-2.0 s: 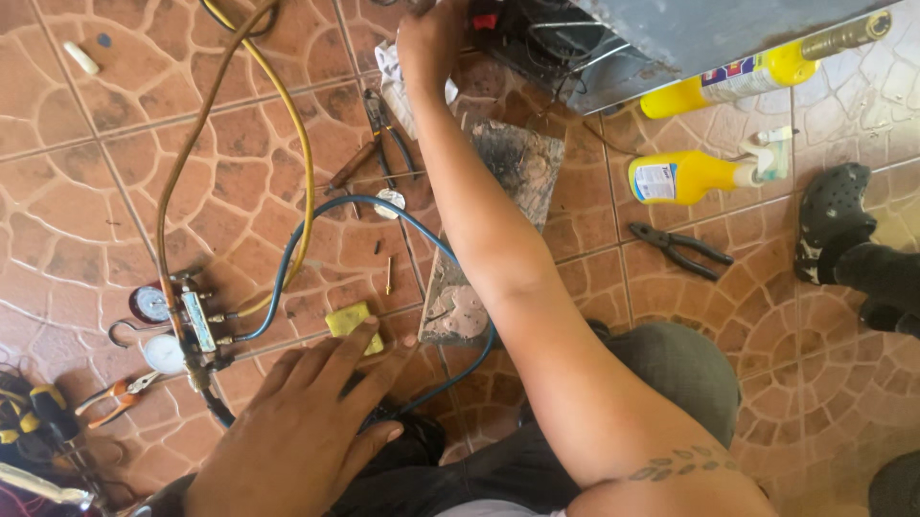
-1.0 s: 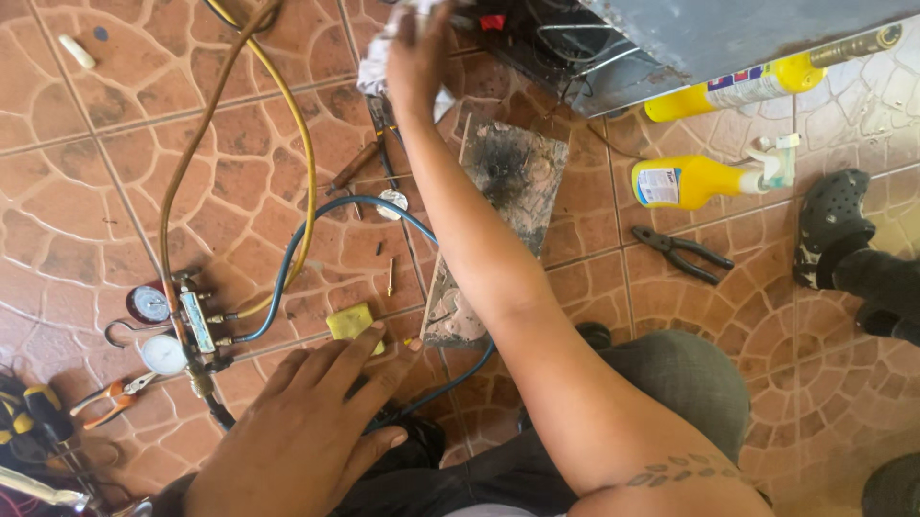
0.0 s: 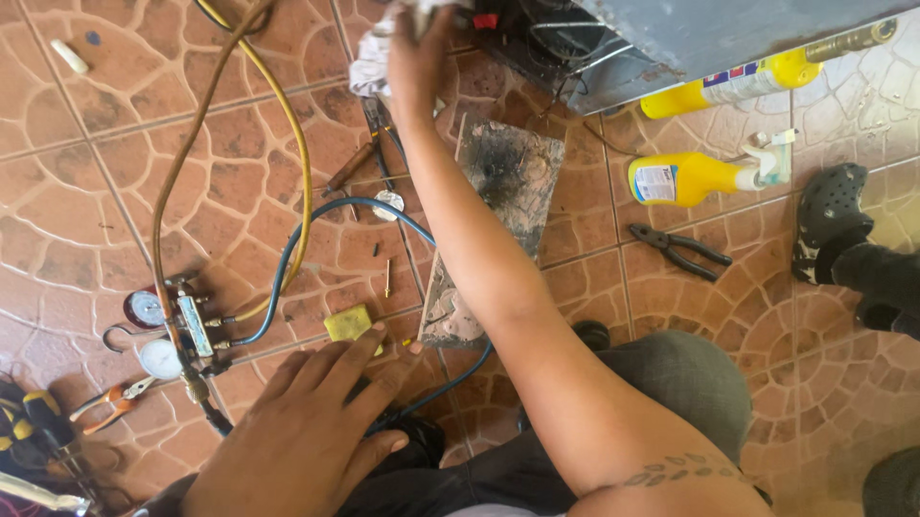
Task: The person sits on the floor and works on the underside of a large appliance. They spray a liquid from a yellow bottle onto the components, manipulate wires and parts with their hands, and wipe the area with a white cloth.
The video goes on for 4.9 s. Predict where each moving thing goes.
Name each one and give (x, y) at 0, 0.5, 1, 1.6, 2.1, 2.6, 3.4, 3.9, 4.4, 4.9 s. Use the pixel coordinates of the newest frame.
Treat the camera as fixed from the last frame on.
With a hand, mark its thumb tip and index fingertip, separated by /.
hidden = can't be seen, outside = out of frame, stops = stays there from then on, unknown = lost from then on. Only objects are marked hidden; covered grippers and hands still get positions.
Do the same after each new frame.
white cloth: (379, 55) (380, 56) (390, 65) (402, 81) (417, 66) (408, 80) (490, 80) (531, 93) (475, 102) (489, 76)
left hand: (401, 440)/(397, 360) (399, 435)/(393, 359) (399, 434)/(394, 360) (401, 438)/(398, 357) (399, 435)/(400, 355) (402, 436)/(401, 354) (414, 472)/(422, 378) (402, 462)/(410, 372) (404, 459)/(413, 367) (399, 454)/(409, 367)
right hand: (398, 3)/outside (398, 8)/outside (407, 0)/outside (437, 5)/outside outside outside (534, 40)/(525, 32) (483, 17)/(506, 1) (500, 2)/(509, 5) (507, 2)/(532, 17)

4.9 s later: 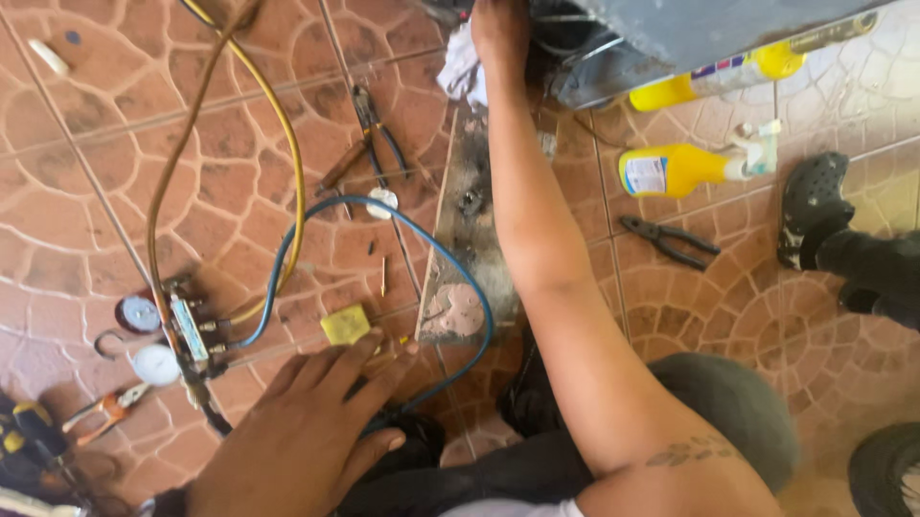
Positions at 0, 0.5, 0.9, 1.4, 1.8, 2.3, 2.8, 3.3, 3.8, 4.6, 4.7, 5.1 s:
white cloth: (463, 66) (452, 112) (466, 121) (431, 141) (406, 152) (451, 121) (471, 80) (459, 87) (462, 91) (480, 97) (490, 91) (466, 67)
right hand: outside/(501, 4) (430, 38)/(467, 1) (459, 58)/(467, 23) (497, 105)/(471, 92) (449, 101)/(438, 102) (516, 80)/(517, 72) (550, 17)/(521, 28) (501, 32)/(505, 40) (504, 40)/(498, 42) (529, 45)/(510, 76) (533, 50)/(523, 60) (478, 51)/(482, 46)

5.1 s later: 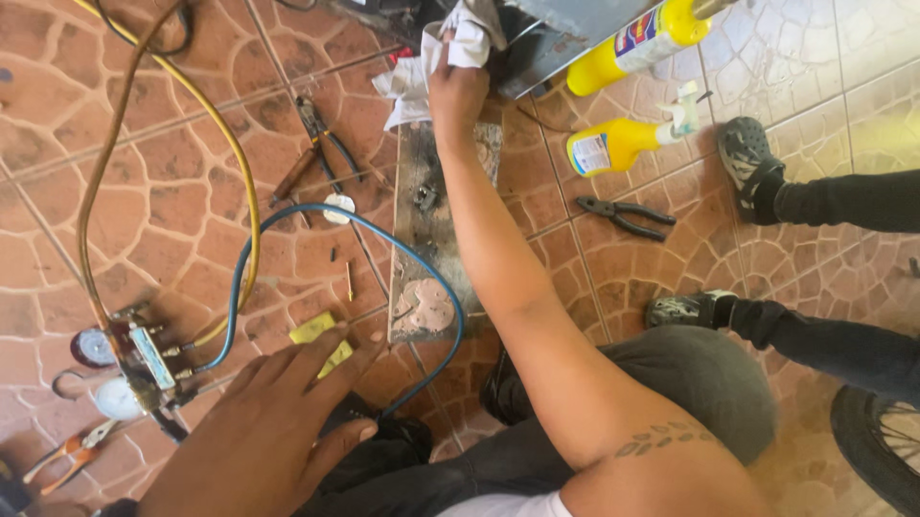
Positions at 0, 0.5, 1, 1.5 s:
white cloth: (438, 60) (436, 71) (435, 62) (339, 76)
left hand: (365, 434)/(359, 347) (366, 433)/(359, 342) (368, 437)/(361, 350) (364, 426)/(365, 402)
right hand: (449, 43)/(453, 39) (448, 61)/(451, 55) (435, 48)/(440, 54) (330, 76)/(345, 82)

